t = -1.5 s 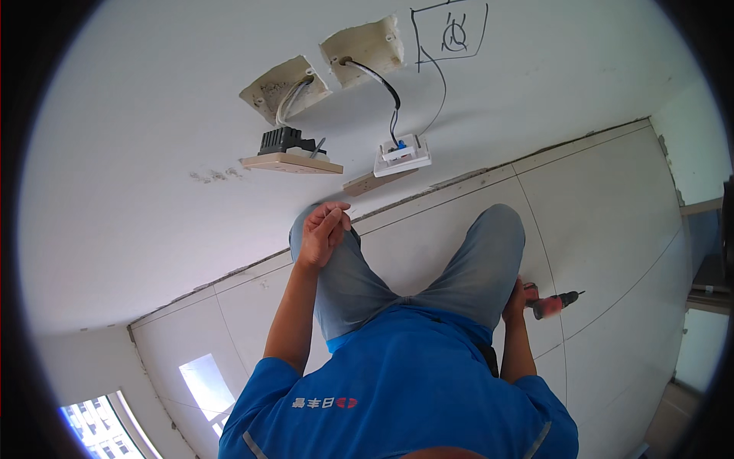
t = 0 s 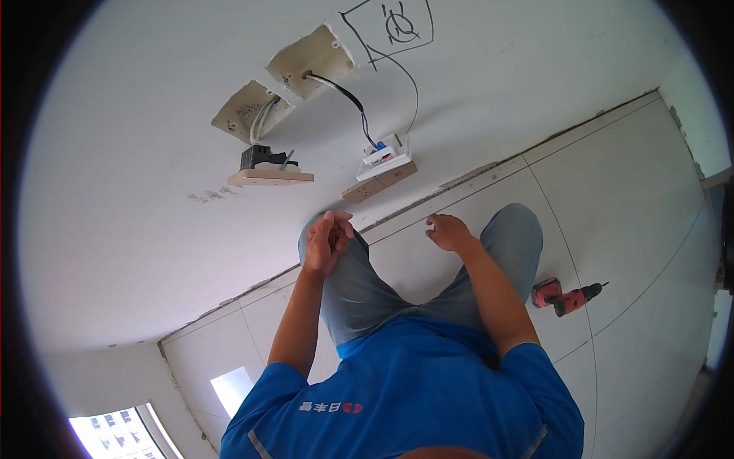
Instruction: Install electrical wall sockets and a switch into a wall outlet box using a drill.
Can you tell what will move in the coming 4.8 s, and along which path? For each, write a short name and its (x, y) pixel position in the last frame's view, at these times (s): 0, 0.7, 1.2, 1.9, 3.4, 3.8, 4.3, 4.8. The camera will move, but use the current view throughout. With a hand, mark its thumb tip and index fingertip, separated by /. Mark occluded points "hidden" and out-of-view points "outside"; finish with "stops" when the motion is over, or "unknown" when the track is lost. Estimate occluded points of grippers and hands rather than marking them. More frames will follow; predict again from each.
small white stick (cigarette): (430, 226) (437, 230) (442, 231) (432, 231) (441, 232) (441, 234) (447, 223) hidden
left hand: (326, 213)/(348, 218) (377, 221)/(387, 224) (367, 200)/(374, 209) (342, 191)/(363, 197) (351, 191)/(364, 200) (357, 193)/(366, 207) (343, 194)/(359, 204) (343, 192)/(360, 203)
right hand: (428, 234)/(431, 225) (433, 236)/(437, 227) (436, 239)/(441, 232) (428, 236)/(433, 229) (436, 239)/(441, 232) (438, 239)/(443, 232) (446, 229)/(447, 221) (538, 265)/(519, 261)

